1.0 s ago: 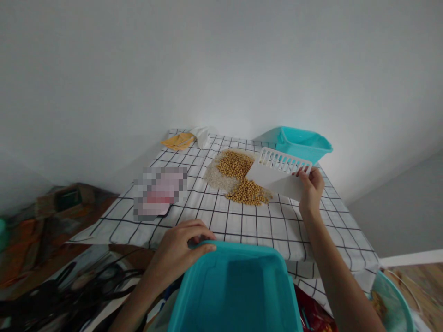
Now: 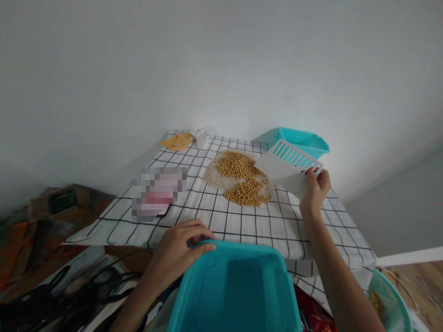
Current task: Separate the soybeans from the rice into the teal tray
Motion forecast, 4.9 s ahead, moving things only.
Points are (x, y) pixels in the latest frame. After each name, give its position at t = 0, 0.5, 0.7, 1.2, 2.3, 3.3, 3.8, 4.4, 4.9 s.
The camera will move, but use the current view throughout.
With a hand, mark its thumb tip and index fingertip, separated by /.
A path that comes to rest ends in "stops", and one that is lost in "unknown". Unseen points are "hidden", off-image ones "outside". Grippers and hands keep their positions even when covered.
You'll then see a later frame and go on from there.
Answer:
white slotted plastic scraper: (288, 169) (285, 171) (281, 172) (281, 170) (279, 168) (278, 170) (277, 170) (283, 168) (280, 169)
right hand: (313, 170)/(313, 175) (306, 171)/(306, 174) (302, 171)/(301, 172) (306, 170)/(305, 172) (298, 169)/(295, 172) (300, 171)/(298, 174) (302, 170)/(301, 174) (301, 169)/(300, 167) (299, 170)/(298, 167)

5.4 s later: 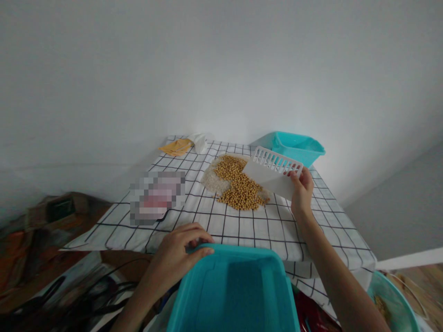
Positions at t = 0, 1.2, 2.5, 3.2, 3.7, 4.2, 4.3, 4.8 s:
white slotted plastic scraper: (273, 172) (273, 171) (246, 197) (222, 202) (249, 202) (275, 196) (274, 197) (262, 207)
teal plastic tray: (235, 295) (235, 295) (236, 298) (226, 305) hidden hidden hidden (200, 297)
pile of soybeans: (237, 183) (235, 183) (226, 172) (226, 172) (226, 172) (229, 182) (229, 183) (227, 179)
left hand: (210, 248)/(213, 249) (211, 249)/(212, 248) (209, 253)/(210, 250) (193, 279)/(199, 277) unknown
right hand: (293, 171)/(293, 170) (295, 170)/(294, 171) (271, 195)/(272, 192) (245, 201)/(248, 196) (272, 201)/(279, 189) (301, 205)/(301, 199) (300, 205)/(299, 199) (284, 211)/(286, 201)

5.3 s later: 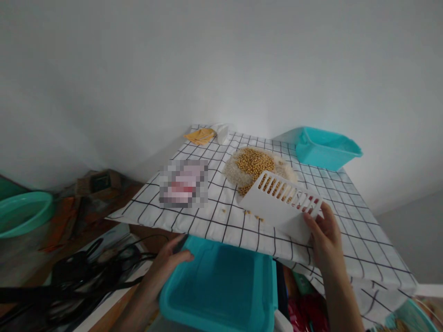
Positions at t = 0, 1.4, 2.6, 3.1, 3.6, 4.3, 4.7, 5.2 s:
white slotted plastic scraper: (281, 205) (263, 205) (259, 213) (259, 215) (259, 217) (257, 223) (301, 196) (295, 199)
teal plastic tray: (221, 281) hidden (223, 282) (224, 284) (226, 285) (230, 288) (235, 290) (236, 291)
right hand: (307, 214)/(308, 201) (292, 222)/(292, 200) (291, 225)/(290, 200) (290, 225)/(288, 202) (290, 226)/(285, 209) (291, 227)/(283, 212) (328, 211)/(327, 205) (327, 212)/(329, 207)

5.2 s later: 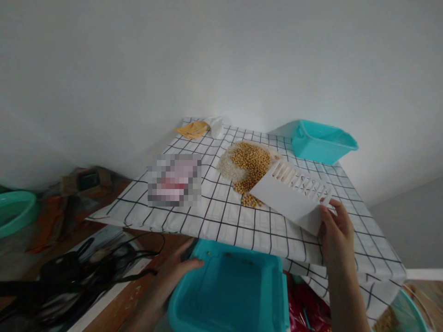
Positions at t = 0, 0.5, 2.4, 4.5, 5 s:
white slotted plastic scraper: (291, 195) (283, 199) (275, 206) (296, 212) (297, 197)
teal plastic tray: (231, 289) (232, 290) (253, 300) hidden hidden
left hand: (205, 259)/(207, 242) (205, 259)/(206, 243) (220, 267)/(225, 244) unknown
right hand: (323, 207)/(325, 202) (315, 209)/(316, 203) (310, 215)/(310, 210) (322, 225)/(328, 216) (318, 214)/(325, 210)

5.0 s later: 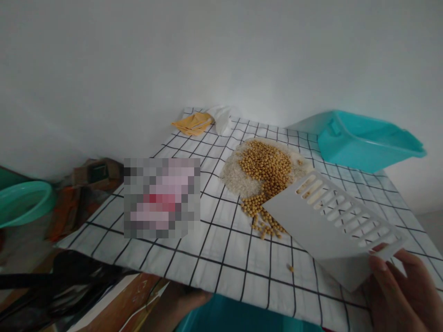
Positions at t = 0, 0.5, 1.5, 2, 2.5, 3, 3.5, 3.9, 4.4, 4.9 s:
white slotted plastic scraper: (332, 225) (322, 225) (322, 231) (320, 237) (309, 239) (296, 268) (326, 229) (319, 234) (320, 236) (315, 237)
pile of soybeans: (267, 181) (266, 182) (268, 180) (269, 181) (269, 180) (275, 187) (268, 184) stops
right hand: (373, 263)/(381, 254) (367, 258)/(367, 246) (378, 272)/(375, 258) (378, 275)/(373, 263) (366, 273)/(364, 259) (362, 289)/(361, 279) (376, 264)/(376, 254) (376, 270)/(377, 260) (376, 273)/(374, 260) (371, 272)/(370, 261)

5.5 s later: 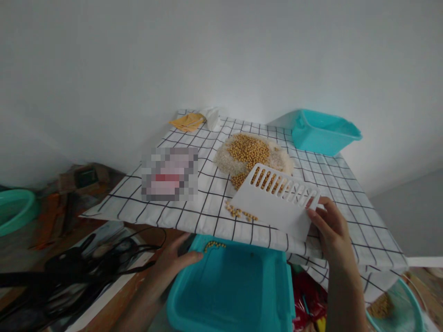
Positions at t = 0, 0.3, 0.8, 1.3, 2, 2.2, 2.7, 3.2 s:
white slotted plastic scraper: (276, 200) (275, 200) (274, 202) (272, 206) (270, 214) (270, 216) (278, 196) (271, 198)
left hand: (204, 251)/(205, 236) (205, 251)/(205, 237) (205, 250)/(205, 236) (204, 250)/(205, 238) (204, 251)/(206, 238) (204, 251)/(205, 240) (205, 251)/(204, 235) (193, 257)/(198, 235)
right hand: (309, 210)/(310, 206) (309, 211)/(310, 207) (308, 212)/(310, 209) (306, 214)/(308, 211) (306, 218)/(307, 215) (306, 218)/(308, 215) (309, 208)/(311, 203) (302, 213)/(304, 207)

